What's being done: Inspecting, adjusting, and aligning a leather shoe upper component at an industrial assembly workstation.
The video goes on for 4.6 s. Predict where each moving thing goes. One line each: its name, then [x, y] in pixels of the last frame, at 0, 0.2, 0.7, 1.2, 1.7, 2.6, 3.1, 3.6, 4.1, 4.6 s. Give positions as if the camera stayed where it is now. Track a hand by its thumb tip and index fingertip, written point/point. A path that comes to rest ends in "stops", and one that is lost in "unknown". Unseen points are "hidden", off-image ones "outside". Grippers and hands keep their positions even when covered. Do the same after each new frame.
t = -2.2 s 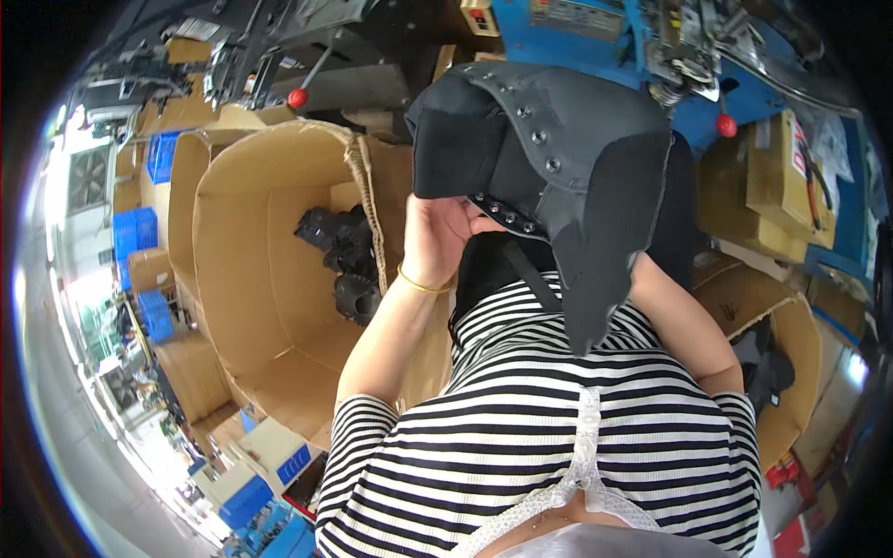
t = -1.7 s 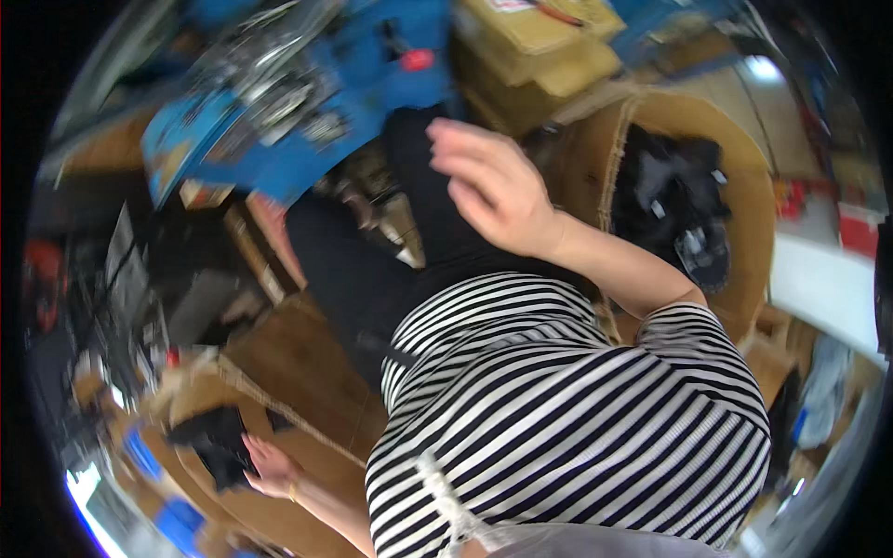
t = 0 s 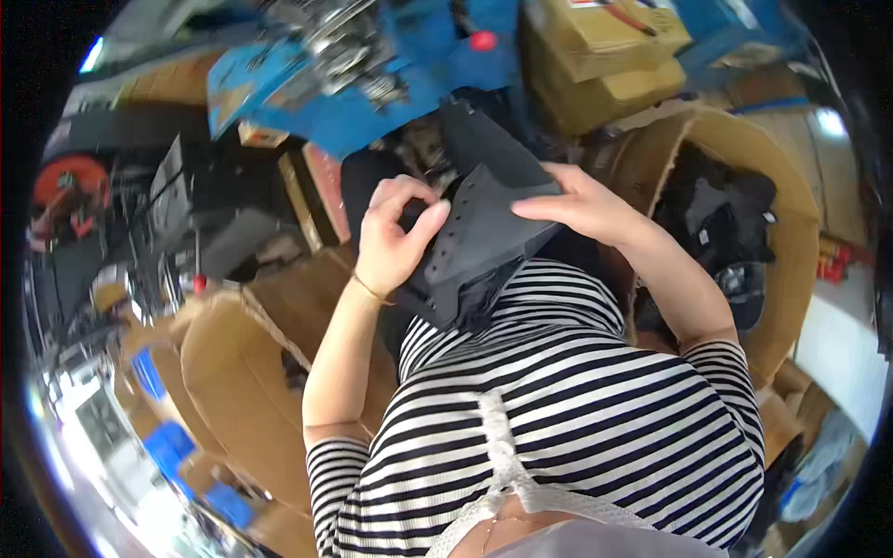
black leather shoe upper: [481, 226] [459, 236] [464, 231] [469, 183] [424, 173] [380, 111] [378, 107] [378, 108] [357, 106] [363, 107]
left hand: [434, 199]/[440, 200] [415, 232]/[419, 226] [431, 276]/[426, 242] [430, 233]/[412, 199] [359, 175]/[350, 168] [318, 74]/[313, 78] [311, 75]/[307, 80] [320, 72]/[309, 90] [305, 80]/[299, 96] [313, 85]/[310, 103]
right hand: [515, 193]/[509, 184] [508, 202]/[493, 191] [522, 201]/[508, 190] [544, 170]/[536, 158] [509, 145]/[495, 141] [452, 47]/[430, 60] [445, 43]/[426, 57] [432, 49]/[421, 64] [402, 39]/[393, 56] [397, 44]/[392, 58]

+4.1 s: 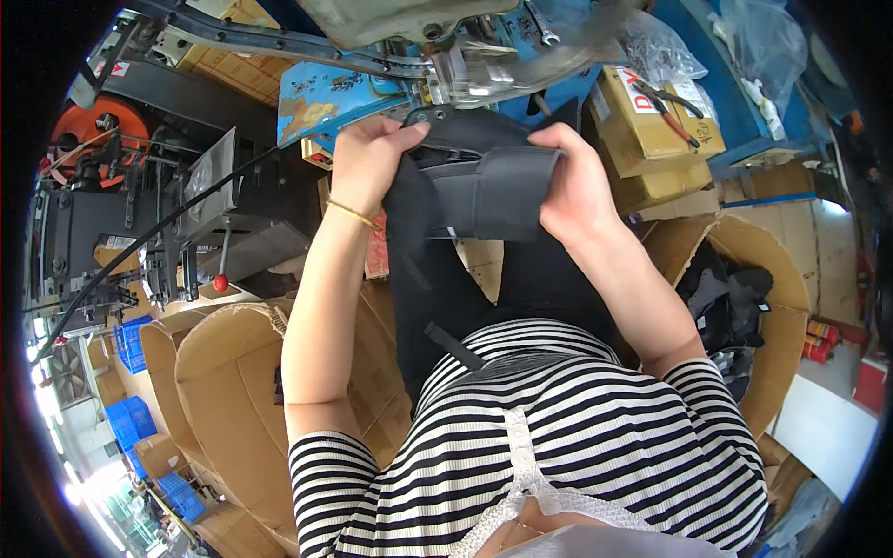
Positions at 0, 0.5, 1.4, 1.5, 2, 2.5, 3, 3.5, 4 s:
black leather shoe upper: [474, 173] [476, 175] [469, 169] [471, 170] [466, 173] [450, 172] [451, 178] [442, 178] [430, 185]
left hand: [424, 124]/[411, 137] [426, 132]/[416, 147] [414, 140]/[411, 152] [415, 140]/[410, 153] [410, 133]/[395, 125] [435, 115]/[431, 114] [443, 116]/[435, 119] [443, 125]/[439, 123] [450, 115]/[437, 110]
right hand: [538, 130]/[526, 142] [531, 132]/[523, 143] [504, 134]/[498, 144] [506, 135]/[501, 145] [511, 146]/[504, 158] [473, 143]/[481, 138] [483, 141]/[479, 143] [459, 163]/[443, 155] [451, 141]/[456, 142]

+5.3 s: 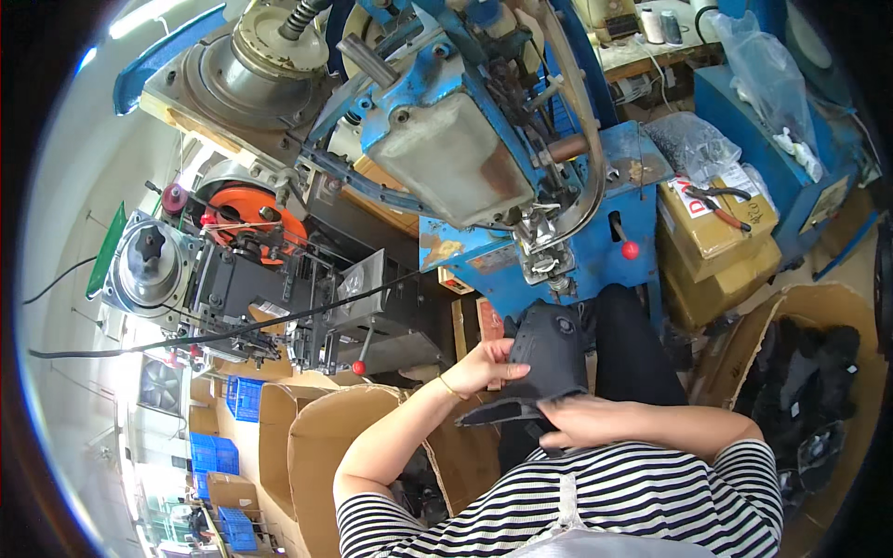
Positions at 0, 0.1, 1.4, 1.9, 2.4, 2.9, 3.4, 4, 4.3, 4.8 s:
black leather shoe upper: [541, 363] [536, 368] [546, 404] stops
thin metal wire: hidden hidden hidden hidden [511, 382] [564, 321] [571, 317] [561, 324] [588, 321] [594, 343]
left hand: [526, 370]/[533, 361] [523, 382]/[527, 374] [569, 393]/[556, 380] [557, 362]/[563, 355] [466, 314]/[485, 319] [551, 333]/[565, 351] [556, 332]/[568, 349] [549, 342]/[564, 350] [546, 344]/[555, 353] [564, 371]/[575, 375]
right hand: [548, 446]/[549, 406] [554, 451]/[550, 425] [343, 101]/[348, 100] [317, 247]/[323, 227] [536, 395]/[532, 378] [564, 297]/[553, 297] [588, 281]/[574, 275] [578, 303]/[570, 303] [615, 288]/[605, 289] [602, 328]/[592, 324]

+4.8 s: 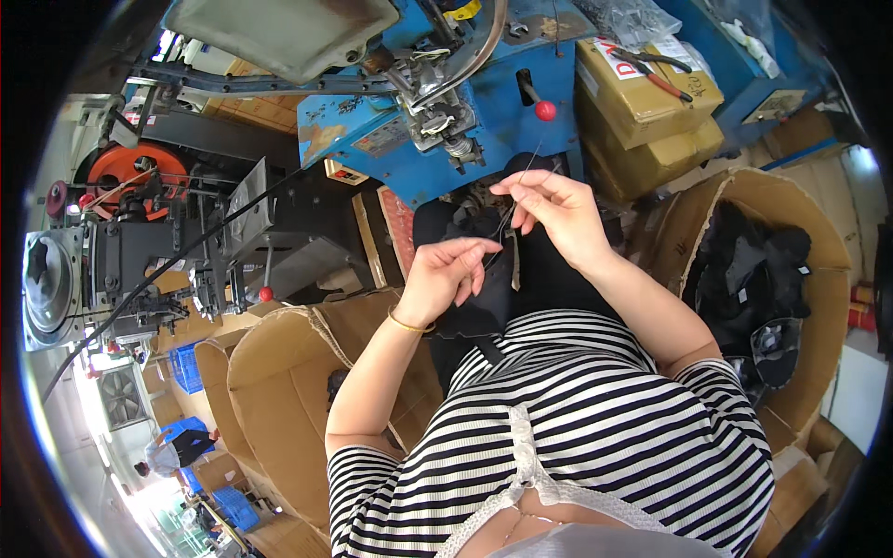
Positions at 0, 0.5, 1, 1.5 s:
thin metal wire: [511, 209] [519, 206] [522, 215] [528, 221]
left hand: [478, 248]/[493, 251] [489, 253]/[503, 269] [490, 263]/[503, 267] [496, 286]/[505, 295]
right hand: [518, 189]/[504, 186] [519, 213]/[506, 202] [527, 206]/[516, 197] [541, 183]/[526, 177]

